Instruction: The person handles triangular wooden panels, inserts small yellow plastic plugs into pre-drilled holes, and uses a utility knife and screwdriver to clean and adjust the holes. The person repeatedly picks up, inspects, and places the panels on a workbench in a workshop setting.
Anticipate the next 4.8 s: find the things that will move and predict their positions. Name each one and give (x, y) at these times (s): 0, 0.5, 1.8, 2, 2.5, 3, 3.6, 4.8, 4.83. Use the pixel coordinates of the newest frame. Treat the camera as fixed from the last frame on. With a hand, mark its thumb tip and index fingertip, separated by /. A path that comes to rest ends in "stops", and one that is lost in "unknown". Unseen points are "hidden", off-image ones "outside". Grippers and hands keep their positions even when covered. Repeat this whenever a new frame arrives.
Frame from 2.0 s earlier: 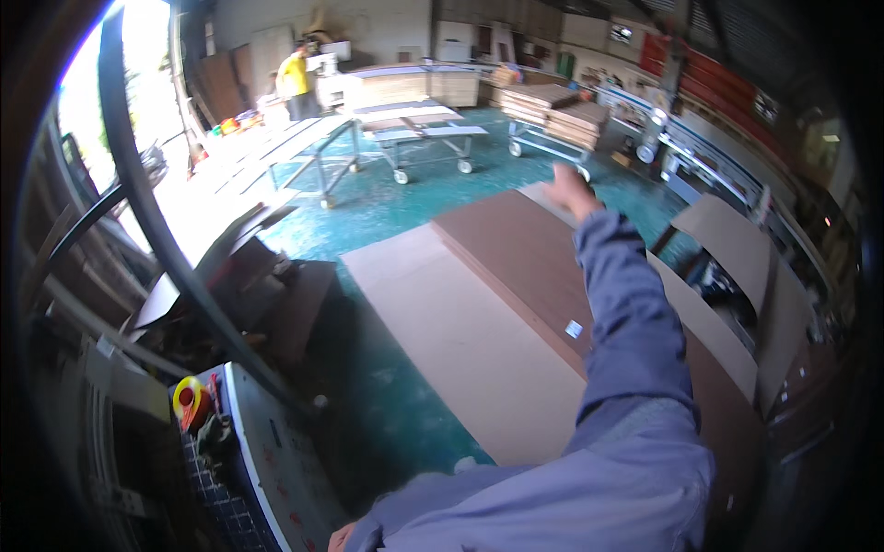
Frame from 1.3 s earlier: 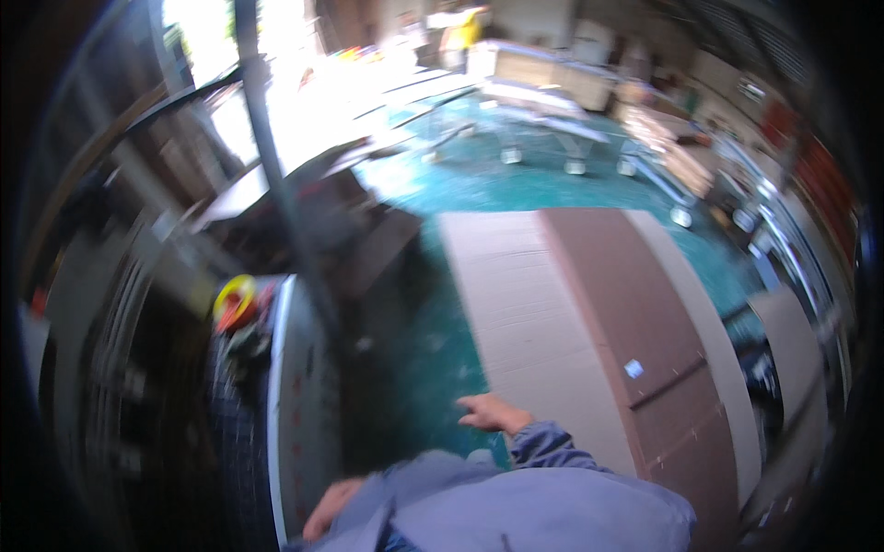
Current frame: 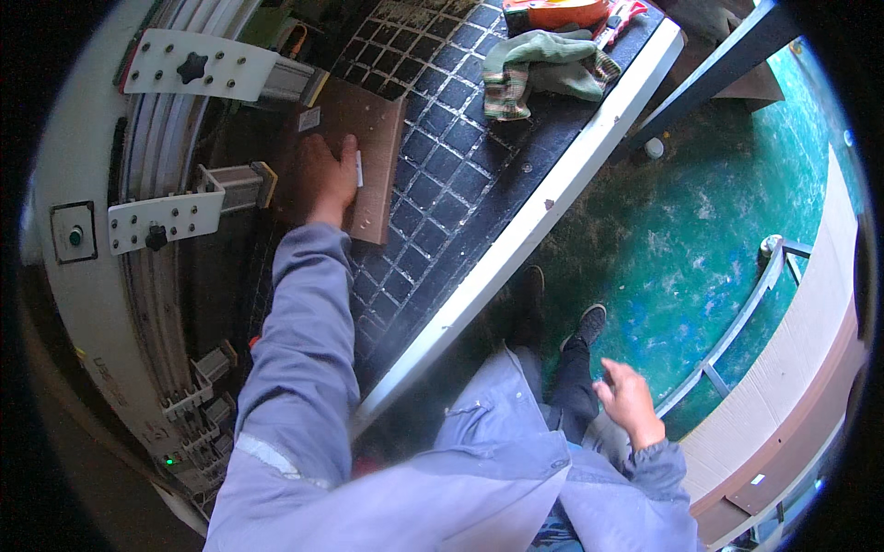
brown triangular wooden panel with white label: (338, 116) (405, 214) (545, 399) (587, 450) (597, 510) (576, 540) (563, 515) (554, 511) (554, 510)
brown triangular wooden panel with white label: (348, 186) (411, 309) hidden hidden (293, 457) stops
left hand: (350, 141)/(314, 137) (453, 294)/(403, 241) (392, 388)/(367, 355) (433, 450)/(403, 427) (443, 551)/outside outside (369, 534)/(390, 505) outside/(382, 502) (395, 547)/(382, 499)
right hand: (597, 387)/(605, 362) (522, 266)/(518, 218) (599, 388)/(591, 359) (620, 405)/(632, 356) (625, 431)/(637, 386) (631, 444)/(632, 421) (638, 443)/(625, 410) (633, 437)/(622, 415) (633, 438)/(623, 417)

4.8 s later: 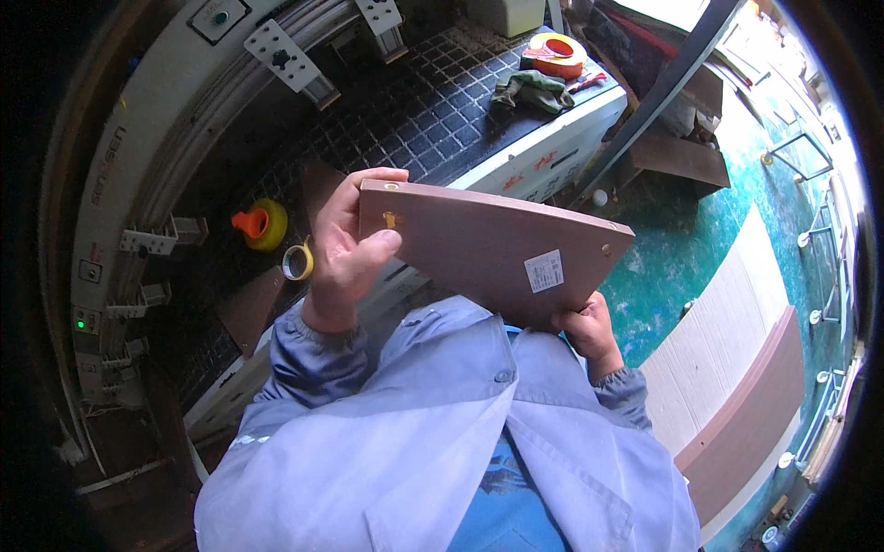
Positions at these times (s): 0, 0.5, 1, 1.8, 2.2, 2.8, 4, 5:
brown triangular wooden panel with white label: (507, 251) (501, 250) (503, 244) (510, 220) (519, 213) (524, 211) (536, 202) (556, 164)
left hand: (386, 231)/(403, 177) (384, 225)/(397, 182) (392, 214)/(386, 165) (389, 171)/(363, 147) (390, 165)/(382, 168) (388, 165)/(380, 170) (375, 160)/(372, 158) (531, 118)/(546, 126)
right hand: (556, 323)/(547, 300) (553, 318)/(545, 297) (553, 317)/(545, 293) (558, 287)/(552, 262) (565, 293)/(565, 268) (567, 293)/(567, 268) (580, 278)/(570, 258) (613, 260)/(606, 222)

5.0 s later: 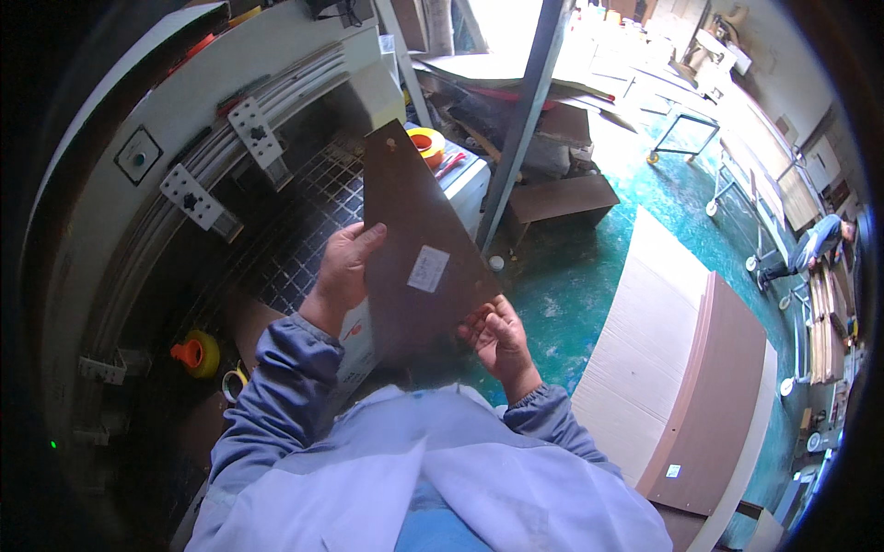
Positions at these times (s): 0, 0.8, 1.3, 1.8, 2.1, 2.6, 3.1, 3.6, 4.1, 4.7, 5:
brown triangular wooden panel with white label: (414, 255) (408, 322) (401, 327) (400, 327) (398, 326) (382, 329) (378, 330) (378, 338) (349, 293) (323, 242) (323, 241)
left hand: (381, 226)/(397, 227) (388, 274)/(396, 288) (379, 282)/(388, 296) (372, 296)/(386, 300) (370, 308)/(385, 305) (341, 316)/(363, 301) (338, 318)/(357, 305) (348, 322)/(364, 325) (337, 289)/(348, 290) (309, 226)/(315, 232) (306, 234)/(302, 236)
right hand: (489, 317)/(478, 288) (446, 342)/(438, 339) (438, 347)/(430, 345) (436, 360)/(431, 348) (435, 368)/(426, 343) (434, 390)/(433, 366) (431, 385)/(429, 358) (397, 368)/(430, 313) (344, 330)/(372, 268) (326, 259)/(329, 220) (335, 265)/(330, 222)

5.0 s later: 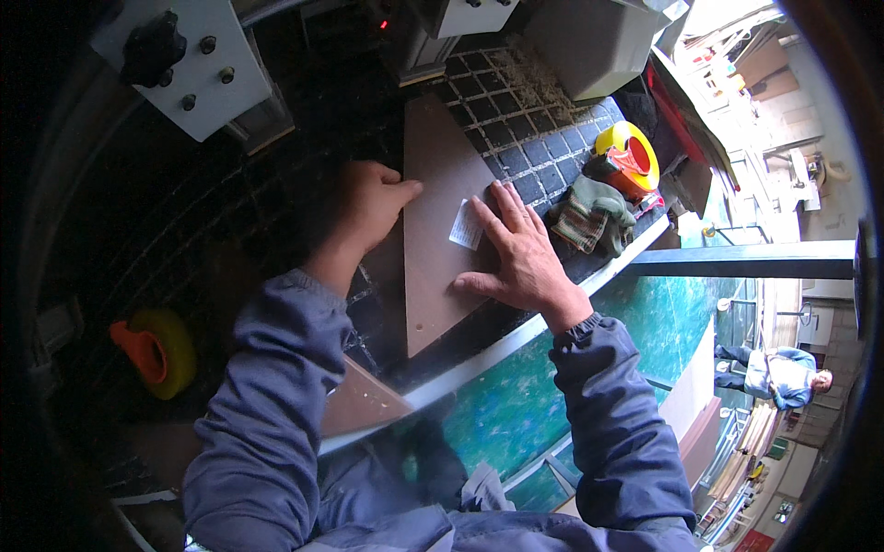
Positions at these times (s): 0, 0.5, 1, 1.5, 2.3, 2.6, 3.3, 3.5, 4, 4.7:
brown triangular wooden panel with white label: (446, 221) (443, 210) (413, 157) (400, 143) (399, 138) (399, 139) (401, 139) (397, 141) (394, 153) (394, 152)
brown triangular wooden panel with white label: (352, 393) (352, 393) (352, 393) (352, 393) (352, 393) (352, 393) (352, 393) (352, 393) (281, 355) (277, 299)
left hand: (414, 188)/(397, 181) (428, 267)/(411, 203) (408, 255)/(397, 198) (396, 234)/(382, 187) (392, 225)/(379, 178) (394, 225)/(378, 177) (396, 226)/(378, 177) (400, 230)/(375, 176) (352, 396)/(314, 355) (330, 344)/(305, 307)
right hand: (458, 283)/(476, 197) (481, 303)/(467, 197) (446, 245)/(436, 143) (435, 226)/(427, 127) (432, 216)/(422, 119) (434, 214)/(421, 118) (435, 216)/(422, 120) (437, 215)/(422, 120) (437, 210)/(423, 119) (447, 211)/(426, 123)

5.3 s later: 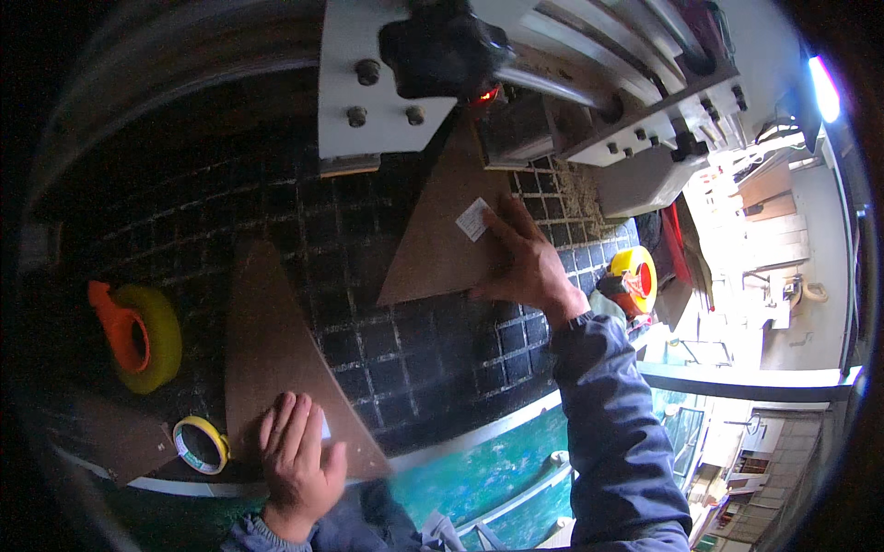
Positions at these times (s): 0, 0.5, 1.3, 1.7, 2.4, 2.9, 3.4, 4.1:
brown triangular wooden panel with white label: (287, 379) (270, 341) stops
left hand: (340, 443)/(320, 403) (422, 304)/(426, 253) (415, 296)/(419, 260) (418, 293)/(419, 258) (422, 311)/(424, 267) (422, 307)/(428, 263) (417, 310)/(425, 258) (447, 288)/(452, 233)
right hand: (479, 296)/(488, 209) (476, 294)/(487, 212) (475, 295)/(485, 215) (473, 297)/(485, 216) (475, 300)/(482, 217) (474, 301)/(481, 213) (473, 297)/(480, 213) (463, 285)/(489, 219)

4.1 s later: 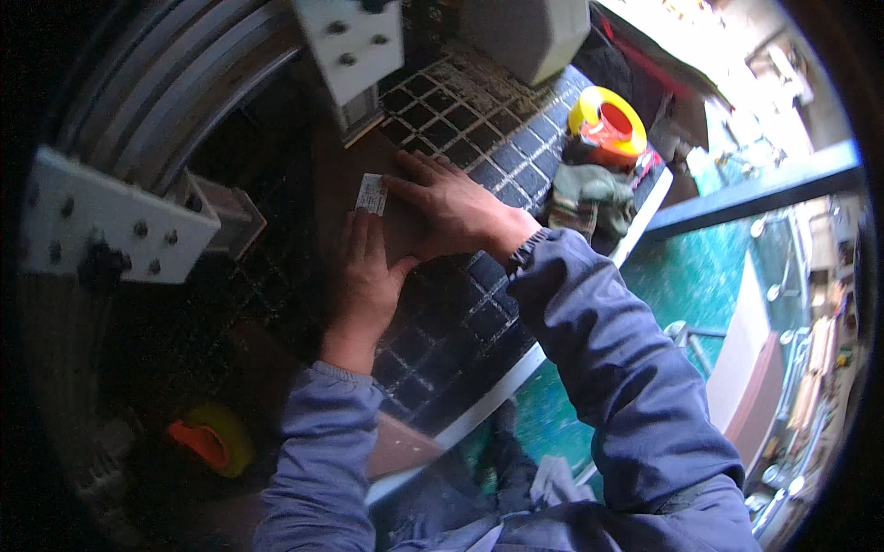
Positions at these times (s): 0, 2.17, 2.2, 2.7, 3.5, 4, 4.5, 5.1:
brown triangular wooden panel with white label: (362, 193) (365, 205) (364, 202) (367, 198) (363, 204) (363, 206) (354, 212) (344, 219)
left hand: (408, 260)/(376, 213) (386, 261)/(355, 213) (388, 262)/(358, 214) (402, 259)/(370, 219) (394, 264)/(360, 221) (368, 246)/(355, 209) unknown
right hand: (416, 250)/(390, 181) (485, 303)/(489, 287) (485, 299)/(490, 282) unknown

